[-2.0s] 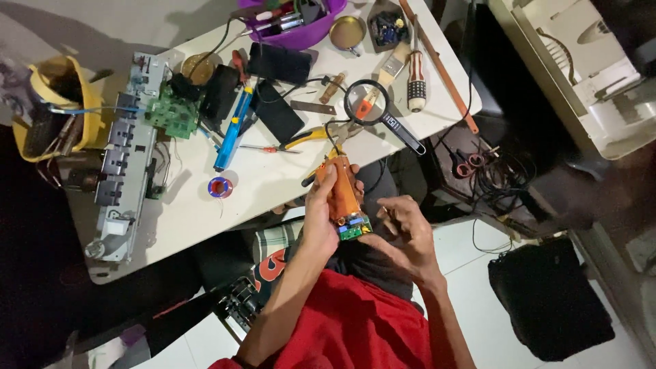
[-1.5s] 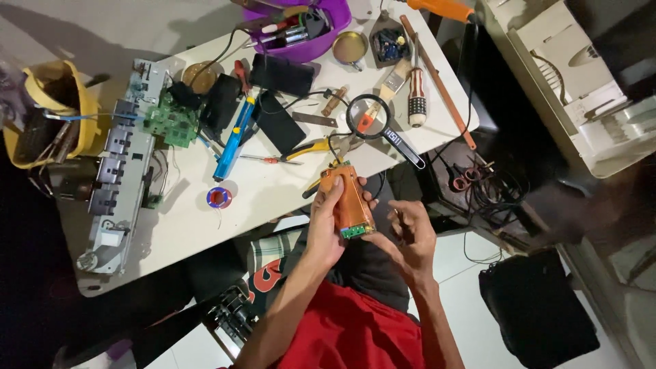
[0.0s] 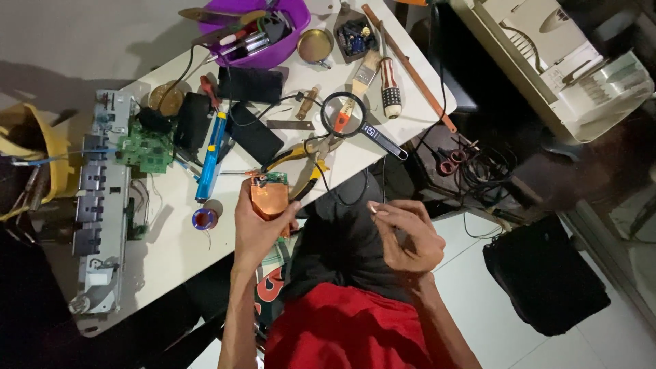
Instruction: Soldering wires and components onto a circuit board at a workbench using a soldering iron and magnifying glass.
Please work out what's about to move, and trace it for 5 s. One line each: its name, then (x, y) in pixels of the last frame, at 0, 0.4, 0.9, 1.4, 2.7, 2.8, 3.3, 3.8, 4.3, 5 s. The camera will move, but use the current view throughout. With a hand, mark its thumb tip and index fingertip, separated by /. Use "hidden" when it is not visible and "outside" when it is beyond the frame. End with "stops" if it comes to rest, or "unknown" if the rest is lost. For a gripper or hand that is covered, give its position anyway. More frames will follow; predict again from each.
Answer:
circuit board with orange-brown cover: (270, 198) (257, 200) (261, 196) (250, 202) stops
thin black wire: (337, 200) (332, 198) (327, 197) (319, 181) (327, 180) (328, 177) (327, 176) (324, 175) (326, 173) (329, 166)
left hand: (295, 205)/(268, 181) (274, 217)/(253, 172) (268, 214)/(256, 169) (349, 227)/(336, 214) (390, 213)/(386, 212) (386, 210)/(390, 211) (381, 205)/(384, 204) (387, 206)/(386, 202) (384, 201)/(387, 203) (387, 191)/(389, 192)
right hand: (378, 215)/(376, 214) (369, 214)/(375, 215) (362, 215)/(369, 212) (347, 233)/(353, 222) (402, 209)/(415, 222) (399, 217)/(405, 223) (418, 216)/(421, 201) (405, 213)/(402, 211) (398, 212)/(388, 219) (406, 200)/(400, 199)

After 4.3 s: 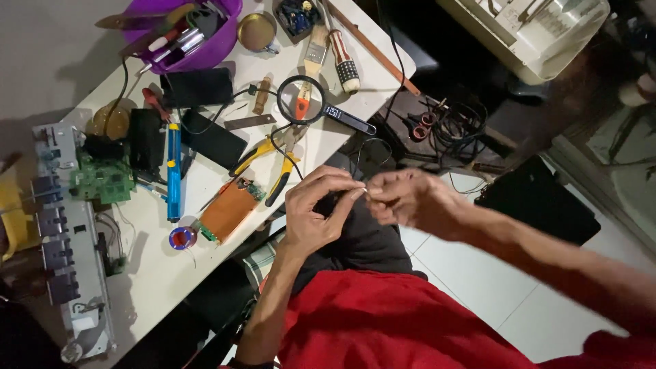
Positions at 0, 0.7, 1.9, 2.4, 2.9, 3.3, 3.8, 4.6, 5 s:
thin black wire: (295, 168) (294, 161) (304, 144) (303, 140) (335, 203) (337, 199) (340, 206) (339, 205) (345, 207)
left hand: (360, 186)/(363, 187) (360, 175)/(362, 176) (374, 146)/(377, 146) (373, 138)/(375, 141) (371, 134)/(375, 135) (355, 122)/(360, 121) (360, 128)/(361, 130) (364, 135)/(368, 135) (368, 135)/(371, 137)
right hand: (378, 192)/(369, 201) (381, 180)/(375, 181) (406, 153)/(406, 151) (387, 143)/(390, 146) (373, 141)/(371, 148) (388, 133)/(396, 131) (370, 131)/(380, 139) (380, 144)/(379, 144) (380, 137)/(384, 140)

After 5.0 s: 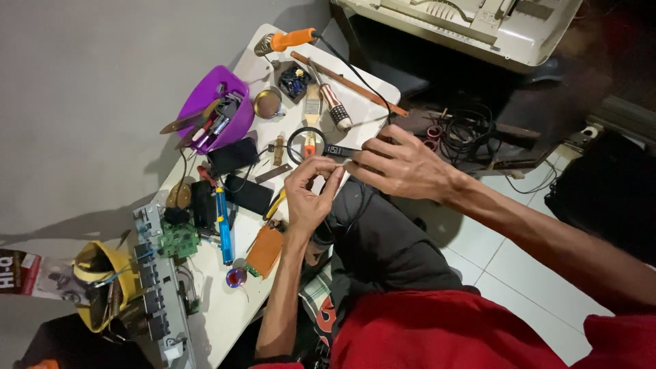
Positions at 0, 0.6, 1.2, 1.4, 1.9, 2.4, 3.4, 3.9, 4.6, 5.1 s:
thin black wire: (334, 230) (336, 228) (337, 224) (338, 226) (339, 227) (342, 223) (292, 185) (298, 196) stops
left hand: (343, 166)/(344, 167) (351, 166)/(352, 166) (345, 167)/(347, 169) (347, 169)/(348, 169) (346, 172)/(346, 173) (352, 173)/(352, 172) (363, 182)/(358, 175) (354, 174)/(360, 175) (357, 182)/(356, 180) (361, 186)/(362, 184)
right hand: (351, 165)/(356, 167) (358, 171)/(367, 178) (352, 169)/(364, 172) (353, 174)/(356, 179) (357, 180)/(356, 168) (362, 181)/(371, 187) (357, 171)/(354, 169) (358, 174)/(361, 170) (365, 173)/(359, 166) (361, 173)/(355, 172)

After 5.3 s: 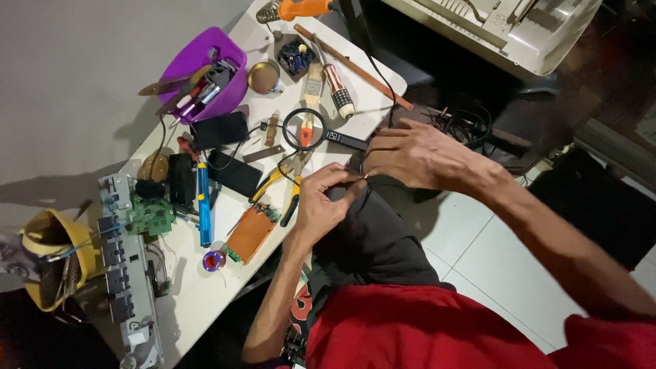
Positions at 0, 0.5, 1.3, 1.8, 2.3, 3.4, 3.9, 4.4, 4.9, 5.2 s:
circuit board with orange-brown cover: (250, 233) (250, 233) (254, 220) (265, 224) (267, 226) (266, 227) (254, 231) (237, 232) (230, 239) (235, 233)
thin black wire: (289, 179) (284, 171) (308, 206) (308, 206) (301, 199) (319, 210) stops
orange-handled soldering iron: (297, 8) (297, 8) (297, 8) (297, 8) (297, 8) (300, 6) (392, 86) (384, 164) (376, 183) (373, 193)
left hand: (365, 181)/(367, 179) (328, 180)/(330, 177) (267, 207)/(253, 193) (276, 233)/(247, 212) (273, 234)/(249, 214) (270, 231)/(249, 212) (262, 229)/(240, 220) (248, 237)/(216, 229) (235, 237)/(211, 231) (240, 229)/(227, 221)
right hand: (370, 176)/(368, 169) (415, 123)/(411, 119) (339, 212)/(345, 209) (344, 130)/(341, 128) (301, 201)/(297, 195) (297, 1)/outside (374, 83)/(390, 68) (385, 163)/(383, 150) (373, 179)/(368, 165) (371, 192)/(364, 185)

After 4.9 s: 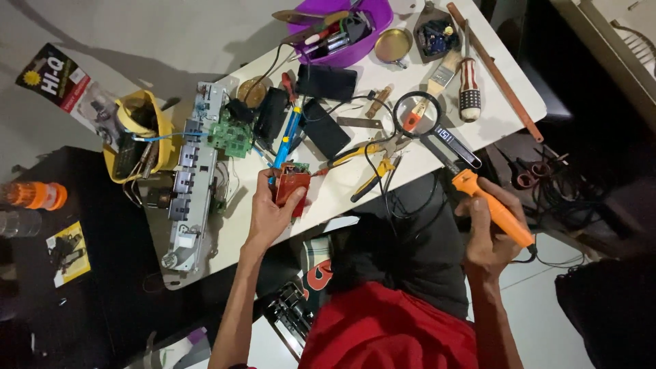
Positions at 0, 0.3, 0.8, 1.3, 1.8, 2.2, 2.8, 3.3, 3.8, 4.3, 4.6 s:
circuit board with orange-brown cover: (293, 189) (301, 186) (405, 157) (407, 160) (408, 158) (408, 160) stops
orange-handled soldering iron: (484, 201) (480, 210) (548, 234) (530, 229) (524, 222) (520, 222) (516, 220) (512, 217) (509, 216) (517, 214) (527, 214)
left hand: (305, 191)/(283, 175) (313, 185)/(302, 171) (416, 158)/(411, 142) (420, 160)/(415, 142) (422, 162)/(417, 145) (421, 163)/(416, 146) (418, 165)/(410, 144) stops
right hand: (479, 195)/(480, 179) (469, 207)/(469, 197) (492, 216)/(513, 203) (481, 216)/(493, 201) (477, 212)/(492, 198) (472, 213)/(487, 200) (472, 210)/(486, 198) (470, 210)/(483, 197) (467, 208)/(482, 195) (474, 206)/(489, 190) (481, 215)/(485, 198)

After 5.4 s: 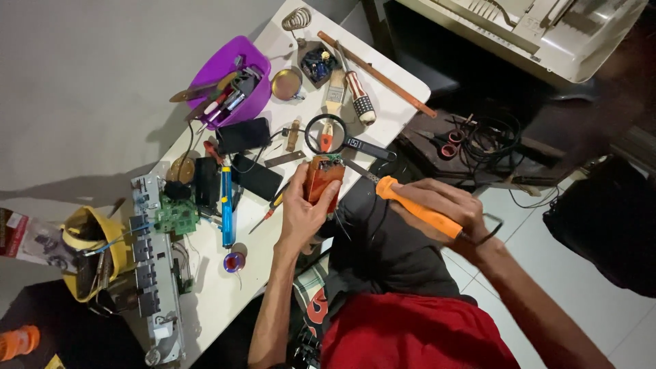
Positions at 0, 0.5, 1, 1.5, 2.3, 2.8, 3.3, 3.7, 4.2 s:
circuit board with orange-brown cover: (325, 181) (332, 175) (335, 178) (328, 185) (336, 189) stops
orange-handled soldering iron: (409, 203) (419, 202) (431, 193) (454, 189) (450, 205) (441, 208) (433, 207) stops
left hand: (341, 183)/(323, 169) (351, 179)/(332, 164) (350, 182)/(336, 162) (335, 178)/(329, 170) (348, 187)/(340, 174) (344, 184)/(339, 172) (349, 184)/(342, 171) (349, 184)/(342, 174) (351, 186)/(342, 178)
right hand: (399, 209)/(393, 188) (409, 207)/(406, 192) (408, 191)/(412, 175) (439, 186)/(443, 169) (433, 199)/(441, 186) (425, 204)/(430, 188) (417, 206)/(420, 192) stops

